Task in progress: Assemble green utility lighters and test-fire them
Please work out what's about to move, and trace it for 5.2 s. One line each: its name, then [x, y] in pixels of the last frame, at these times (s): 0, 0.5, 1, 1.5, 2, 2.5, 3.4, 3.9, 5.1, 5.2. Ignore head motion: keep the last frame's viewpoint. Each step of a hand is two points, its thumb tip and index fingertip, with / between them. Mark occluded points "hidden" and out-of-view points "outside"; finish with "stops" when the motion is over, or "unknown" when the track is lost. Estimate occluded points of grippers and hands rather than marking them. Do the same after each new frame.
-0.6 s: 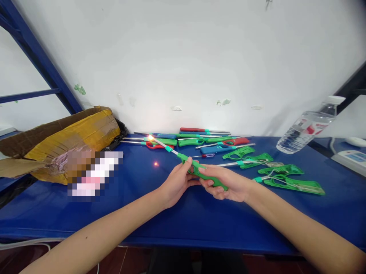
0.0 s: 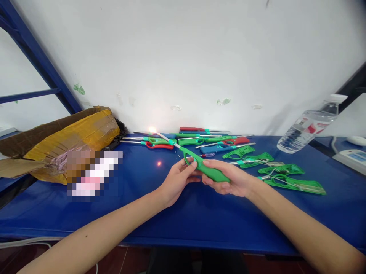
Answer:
assembled green utility lighter: [198, 161] [199, 162] [198, 164] [195, 167] [195, 167] [198, 162] [197, 164] [200, 160] [188, 156] [187, 157]
left hand: [201, 161]/[199, 163] [200, 161]/[201, 165] [200, 161]/[196, 163] [198, 160]/[200, 168] [197, 161]/[200, 167] [201, 162]/[199, 163] [204, 166]/[201, 168] [197, 160]/[200, 162] [194, 158]/[196, 155] [193, 158]/[195, 154]
right hand: [201, 161]/[197, 169] [202, 161]/[205, 175] [201, 163]/[200, 171] [197, 169]/[196, 172] [195, 168]/[194, 173] [202, 160]/[202, 170] [198, 163]/[196, 170] [204, 161]/[198, 165] [200, 169]/[195, 162] [200, 170]/[195, 161]

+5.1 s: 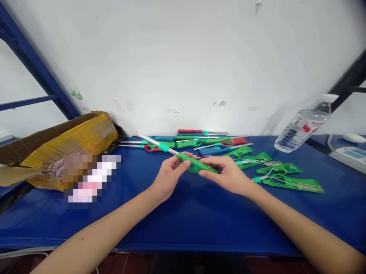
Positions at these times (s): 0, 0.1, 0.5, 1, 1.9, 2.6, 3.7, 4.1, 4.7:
assembled green utility lighter: [186, 159] [185, 159] [185, 158] [189, 157] [185, 157] [178, 147] [156, 142] stops
left hand: [192, 160]/[194, 157] [191, 160]/[193, 157] [193, 162]/[194, 153] [196, 165]/[195, 165] [183, 152]/[183, 161] [173, 151]/[179, 142] [161, 144]/[160, 140] [166, 154]/[165, 141] [171, 157]/[170, 144]
right hand: [198, 172]/[194, 165] [198, 172]/[194, 164] [201, 167]/[199, 161] [200, 165]/[200, 164] [199, 161]/[199, 155] [202, 155]/[200, 154] [212, 148]/[208, 147] [214, 145]/[212, 147] [230, 141]/[227, 141]

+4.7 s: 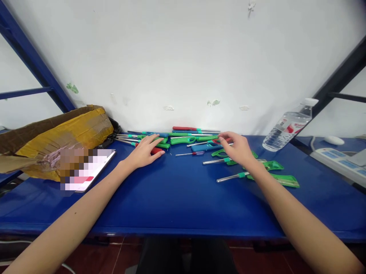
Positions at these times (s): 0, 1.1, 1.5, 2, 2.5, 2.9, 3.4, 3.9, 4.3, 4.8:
lighter inner assembly with metal tube, wires and gas tank: [228, 160] [214, 160] [198, 169] [191, 170] [191, 166] [184, 167] [169, 168] [164, 165] [158, 166] [161, 168]
green lighter shell half: [240, 158] [240, 158] [240, 158] [240, 158] [240, 158] [240, 158] [240, 158] [232, 161] [195, 166] [198, 165]
small teal trigger piece: hidden hidden [226, 160] [226, 160] [226, 160] [226, 160] [225, 161] [225, 161] [191, 168] [207, 154]
left hand: [164, 153]/[164, 140] [174, 164]/[176, 158] [178, 172]/[179, 163] [180, 175]/[183, 174] [173, 169]/[173, 172] [165, 170]/[165, 173] [174, 171]/[177, 169] [167, 166]/[168, 170] [160, 168]/[159, 172] [173, 174]/[176, 168]
right hand: [220, 139]/[218, 139] [214, 160]/[209, 161] [192, 171]/[186, 170] [189, 173]/[183, 169] [219, 148]/[216, 146] [212, 171]/[213, 168] [201, 169]/[197, 164] [228, 162]/[223, 160] [195, 169]/[191, 167] [211, 155]/[209, 155]

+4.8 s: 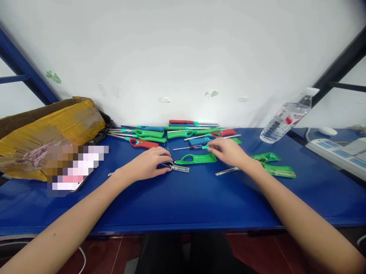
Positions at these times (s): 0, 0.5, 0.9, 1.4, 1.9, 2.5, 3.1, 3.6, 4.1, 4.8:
lighter inner assembly with metal tube, wires and gas tank: [157, 164] [153, 159] [146, 150] [150, 154] [152, 161] [153, 163] [155, 162] [153, 160] [159, 159] [169, 160]
green lighter shell half: [196, 159] [196, 159] [189, 168] [186, 174] stops
green lighter shell half: [230, 141] [230, 141] [230, 141] [230, 141] [222, 143] [203, 153] [185, 155] stops
small teal trigger piece: [205, 148] [196, 153] [189, 163] [197, 160] [201, 164] [201, 164] [206, 164] [211, 165] [215, 162] [215, 162]
left hand: [170, 169]/[173, 163] [164, 160]/[163, 162] [157, 148]/[158, 149] [163, 148]/[163, 150] [167, 159]/[167, 161] [170, 168]/[172, 159] [166, 164]/[166, 163] [165, 158]/[165, 159] [172, 156]/[173, 155] [162, 164]/[162, 164]
right hand: [209, 148]/[207, 148] [199, 155]/[197, 153] [193, 164]/[188, 161] [199, 162]/[197, 160] [228, 147]/[220, 144] [207, 158]/[203, 158] [192, 161]/[188, 159] [211, 162]/[212, 165] [181, 165]/[181, 164] [195, 145]/[193, 145]

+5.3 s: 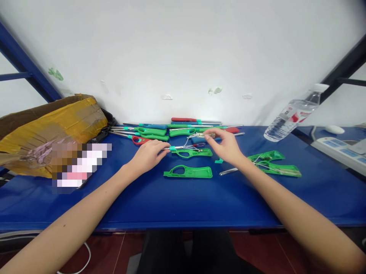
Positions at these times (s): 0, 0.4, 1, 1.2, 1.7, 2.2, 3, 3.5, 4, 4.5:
lighter inner assembly with metal tube, wires and gas tank: [177, 148] [175, 149] [177, 150] [176, 152] [174, 153] [177, 148] [176, 154] [176, 155] [178, 156] [179, 156]
left hand: [169, 151]/[170, 148] [167, 151]/[168, 150] [172, 156]/[179, 151] [172, 156]/[178, 152] [171, 155]/[175, 156] [172, 152]/[177, 150] [172, 155]/[175, 155] [173, 157]/[175, 158] [183, 150]/[185, 148] [189, 153]/[191, 152]
right hand: [206, 137]/[204, 136] [203, 144]/[202, 145] [197, 160]/[198, 157] [198, 159]/[197, 156] [198, 156]/[196, 156] [202, 144]/[198, 142] [200, 153]/[196, 150] [200, 153]/[197, 153] [200, 149]/[197, 149] [199, 153]/[198, 153]

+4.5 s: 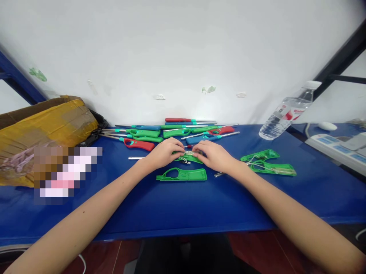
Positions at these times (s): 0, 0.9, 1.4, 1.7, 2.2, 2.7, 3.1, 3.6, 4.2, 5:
lighter inner assembly with metal tube, wires and gas tank: [173, 158] [173, 159] [172, 160] [172, 160] [171, 161] [170, 162] [166, 162] [163, 163] [164, 157] [164, 155]
left hand: [183, 154]/[186, 154] [183, 156]/[186, 157] [181, 155]/[186, 155] [181, 165]/[179, 157] [181, 167]/[179, 158] [182, 165]/[179, 157] [172, 162]/[172, 153] [161, 170]/[160, 165] [159, 160]/[160, 159] [159, 157]/[165, 153]
right hand: [194, 155]/[192, 154] [195, 159]/[192, 157] [194, 159]/[192, 156] [196, 158]/[192, 157] [194, 157]/[190, 152] [192, 162]/[185, 159] [192, 161]/[185, 154] [192, 161]/[187, 158] [192, 164]/[189, 158] [193, 160]/[188, 159]

